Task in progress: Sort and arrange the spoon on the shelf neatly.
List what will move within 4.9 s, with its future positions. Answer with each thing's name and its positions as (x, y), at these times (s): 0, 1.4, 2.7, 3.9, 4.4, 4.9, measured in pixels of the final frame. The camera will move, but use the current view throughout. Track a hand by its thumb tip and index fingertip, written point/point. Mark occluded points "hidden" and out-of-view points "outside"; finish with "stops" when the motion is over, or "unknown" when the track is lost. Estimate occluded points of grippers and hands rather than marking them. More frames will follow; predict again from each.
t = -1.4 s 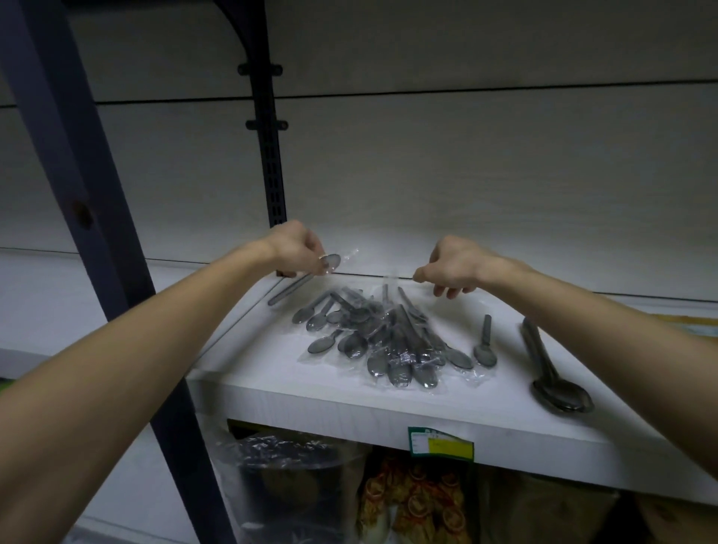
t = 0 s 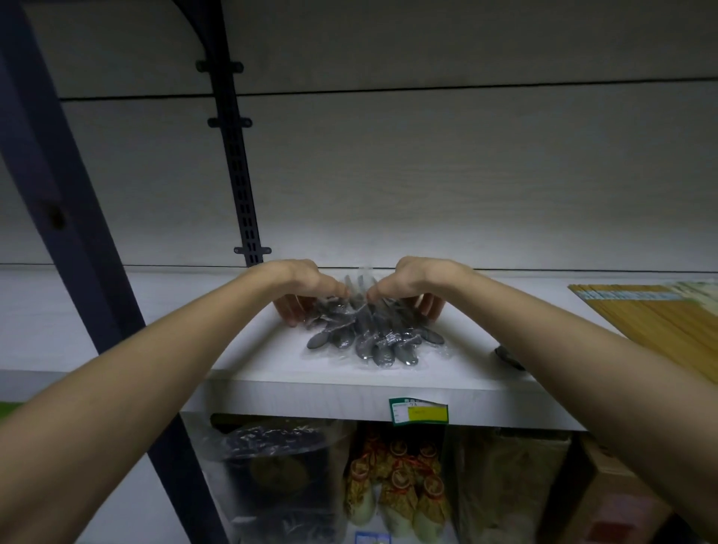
bunch of plastic-wrapped spoons: (368, 323) (354, 292) (350, 267) (342, 273) (336, 296) (342, 319)
left hand: (346, 293)/(317, 309) (352, 266)/(351, 265) (354, 243)/(343, 241) (359, 250)/(357, 242) (357, 259)/(338, 269) (341, 288)/(331, 276)
right hand: (372, 301)/(399, 307) (356, 279)/(349, 268) (372, 261)/(357, 244) (367, 245)/(353, 250) (370, 270)/(370, 278) (348, 283)/(360, 283)

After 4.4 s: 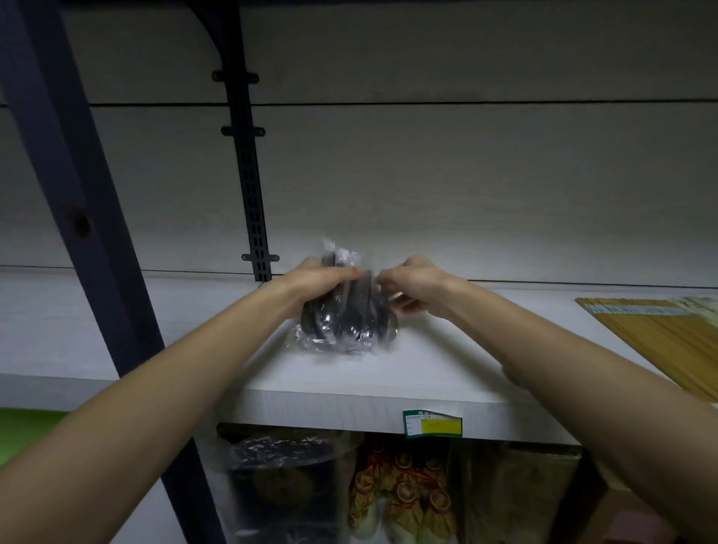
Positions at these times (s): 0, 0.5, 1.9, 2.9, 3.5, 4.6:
bunch of plastic-wrapped spoons: (346, 305) (350, 328) (341, 344) (331, 345) (326, 341) (345, 343)
left hand: (369, 268)/(348, 278) (351, 297)/(339, 285) (329, 256)/(324, 262) (310, 320)/(303, 304) (307, 337)/(325, 321) (338, 339)/(348, 311)
right hand: (380, 280)/(380, 288) (358, 293)/(368, 292) (369, 289)/(387, 290) (346, 336)/(367, 327) (348, 325)/(355, 329) (358, 333)/(362, 316)

